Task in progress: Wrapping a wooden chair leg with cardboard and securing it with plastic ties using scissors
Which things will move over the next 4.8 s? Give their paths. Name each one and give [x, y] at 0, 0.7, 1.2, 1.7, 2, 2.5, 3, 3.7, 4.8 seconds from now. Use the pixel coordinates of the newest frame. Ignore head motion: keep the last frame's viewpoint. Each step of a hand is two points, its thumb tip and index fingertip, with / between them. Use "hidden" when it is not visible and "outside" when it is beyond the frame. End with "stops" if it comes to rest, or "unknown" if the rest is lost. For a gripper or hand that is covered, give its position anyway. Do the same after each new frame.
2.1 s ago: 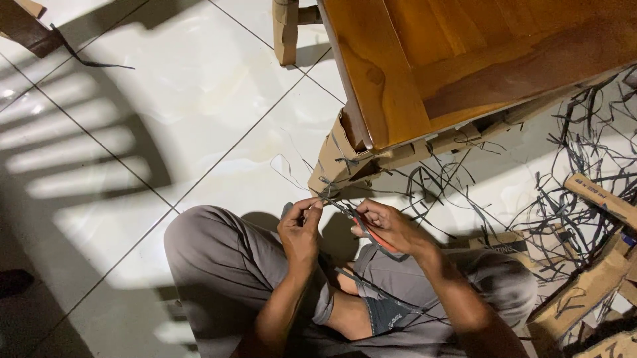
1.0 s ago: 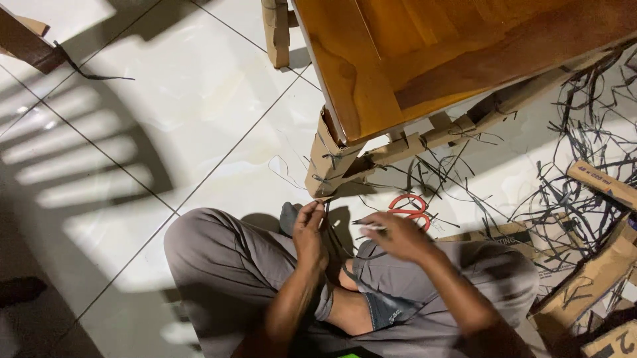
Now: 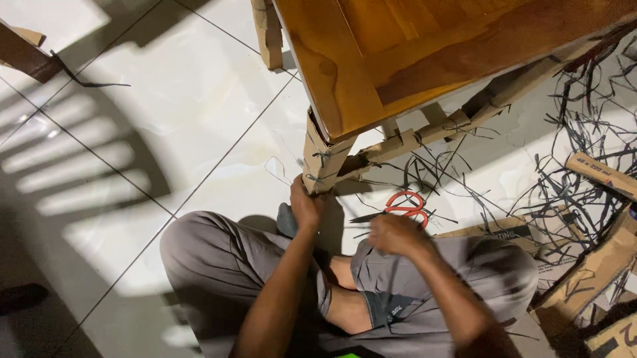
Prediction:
black plastic tie: [348, 211] [337, 206] [325, 196] [323, 197] [323, 197] [322, 199] [327, 192] [337, 194] [340, 215]
left hand: [322, 198]/[304, 177] [321, 201]/[306, 178] [322, 191]/[303, 165] [338, 197]/[313, 170] [326, 197]/[311, 163] [335, 194]/[300, 160] [326, 193]/[312, 173] [306, 198]/[305, 161] [309, 162]/[310, 164]
right hand: [378, 248]/[377, 245] [325, 205]/[338, 194] [322, 196]/[330, 188] [328, 199]/[330, 181] [330, 198]/[332, 183] [336, 206]/[329, 201] [341, 196]/[341, 203] [348, 192]/[344, 193] [373, 195]/[370, 187]

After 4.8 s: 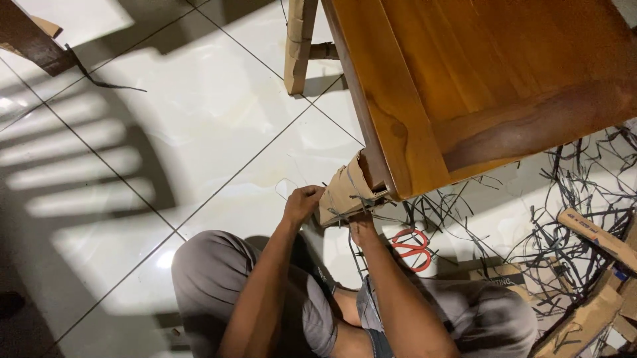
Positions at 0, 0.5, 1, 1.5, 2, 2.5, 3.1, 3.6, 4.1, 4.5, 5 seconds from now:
black plastic tie: [351, 244] [351, 245] [348, 243] [333, 228] [332, 239] [335, 243] [332, 241] [330, 240] [332, 243] [330, 238] [329, 236]
left hand: [328, 189]/[327, 190] [329, 191]/[326, 195] [327, 189]/[325, 188] [311, 211]/[315, 216] [325, 240]/[328, 241] [331, 243]/[334, 245] [329, 246]/[332, 250] [326, 246]/[331, 242] [326, 238]/[328, 243] stops
right hand: [385, 227]/[382, 218] [397, 246]/[393, 240] [352, 219]/[350, 217] [345, 226]/[344, 230] [331, 252]/[326, 250] [342, 272]/[330, 257] [329, 236]/[330, 232] [337, 237]/[335, 236] [338, 258]/[336, 253] [335, 233]/[335, 234] [335, 232]/[337, 228]

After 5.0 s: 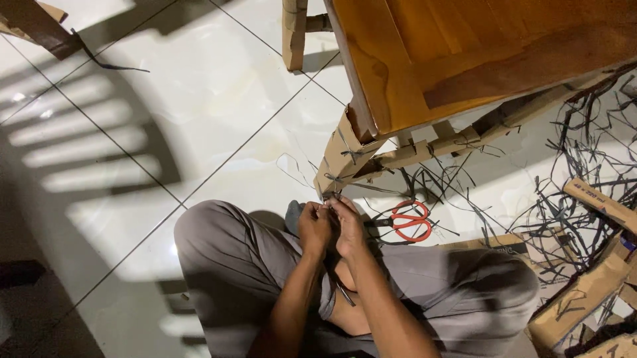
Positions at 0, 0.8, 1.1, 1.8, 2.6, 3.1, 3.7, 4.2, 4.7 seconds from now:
black plastic tie: [327, 203] [328, 205] [330, 204] [325, 196] [314, 186] [322, 191] stops
left hand: [322, 208]/[325, 212] [320, 206]/[322, 213] [319, 208]/[324, 213] [298, 180]/[301, 188] [299, 155]/[303, 165] [308, 150]/[308, 171] [302, 148]/[301, 168] [313, 176]/[306, 185] [318, 198]/[319, 198]
right hand: [334, 199]/[335, 196] [335, 207]/[333, 203] [338, 211]/[336, 210] [343, 205]/[340, 209] [318, 209]/[318, 216] [328, 198]/[324, 209] [336, 200]/[335, 204] stops

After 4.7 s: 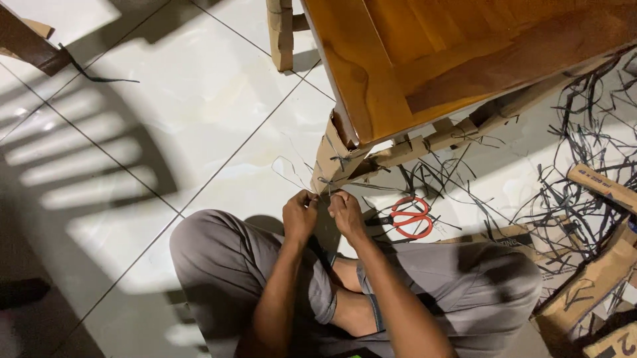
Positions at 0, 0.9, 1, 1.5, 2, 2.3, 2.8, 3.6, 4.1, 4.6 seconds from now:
left hand: [315, 202]/[316, 201] [321, 209]/[318, 215] [319, 209]/[318, 216] [321, 217]/[320, 219] [321, 219]/[319, 214] [315, 206]/[317, 207] [311, 197]/[316, 202] [312, 199]/[316, 208] [311, 204]/[316, 203] [316, 207]/[318, 204]
right hand: [336, 199]/[330, 205] [319, 202]/[324, 201] [318, 204]/[322, 203] [317, 203]/[320, 201] [325, 206]/[318, 203] stops

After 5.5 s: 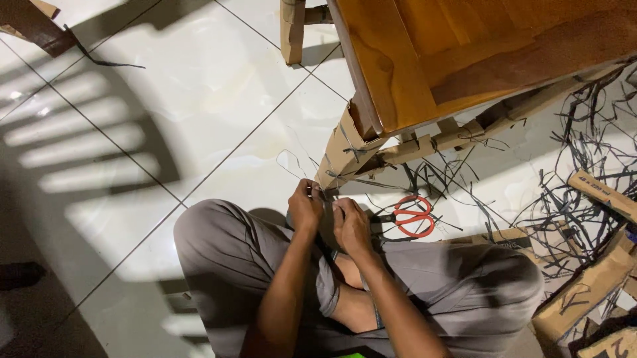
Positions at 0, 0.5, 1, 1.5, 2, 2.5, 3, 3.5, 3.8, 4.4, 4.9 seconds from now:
red-handled scissors: [404, 217] [404, 217] [404, 217] [404, 217] [404, 217] [404, 217] [402, 219] [399, 225] [401, 219] [383, 228] [372, 228]
black plastic tie: [327, 198] [326, 203] [325, 203] [327, 199] [327, 205] [338, 212] [340, 208] [328, 206] [326, 203] [323, 200] [321, 199]
left hand: [313, 189]/[315, 190] [314, 187]/[314, 186] [316, 188]/[315, 187] [314, 185]/[316, 184] [313, 187]/[315, 185] [328, 201]/[328, 200] [345, 204]/[345, 206] [324, 201]/[325, 201] [321, 203]/[324, 203] [317, 205]/[321, 205] [316, 206]/[320, 206]
right hand: [337, 206]/[335, 204] [334, 216]/[333, 215] [327, 215]/[328, 219] [344, 197]/[337, 215] [344, 206]/[339, 224] [353, 210]/[348, 221] [417, 225]/[409, 206] [412, 231]/[408, 213] [405, 230]/[406, 212] [379, 234]/[377, 222] [366, 235]/[365, 224]

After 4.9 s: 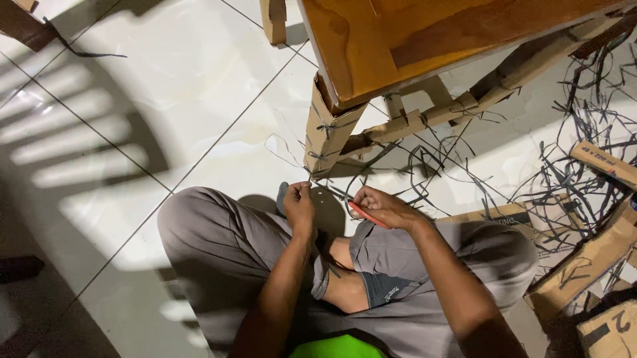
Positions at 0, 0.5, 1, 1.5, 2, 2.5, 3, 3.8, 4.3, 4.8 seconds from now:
red-handled scissors: [354, 206] [351, 202] [344, 199] [342, 198] [342, 204] [382, 202] [389, 199] stops
black plastic tie: [310, 181] [309, 181] [309, 180] [308, 181] [307, 185] [327, 187] [347, 195] hidden hidden hidden
wooden chair with cardboard-wrapped legs: [423, 39] [423, 39] [423, 39] [423, 39] [423, 39] [423, 39] [423, 39] [423, 39] [423, 39] [427, 2]
left hand: [304, 188]/[309, 187] [303, 188]/[307, 188] [303, 186]/[309, 186] [304, 187]/[308, 187] [302, 189]/[307, 189] [330, 190]/[333, 189] [341, 188]/[342, 186] [320, 178]/[295, 162] [333, 166]/[319, 125] [322, 152]/[321, 145]
right hand: [353, 215]/[353, 203] [350, 212]/[351, 200] [343, 207]/[345, 198] [342, 206]/[344, 198] [342, 210]/[345, 202] [392, 213]/[391, 195] [361, 197]/[353, 195] [385, 181]/[381, 167] [324, 164]/[358, 144] [299, 137]/[336, 115]

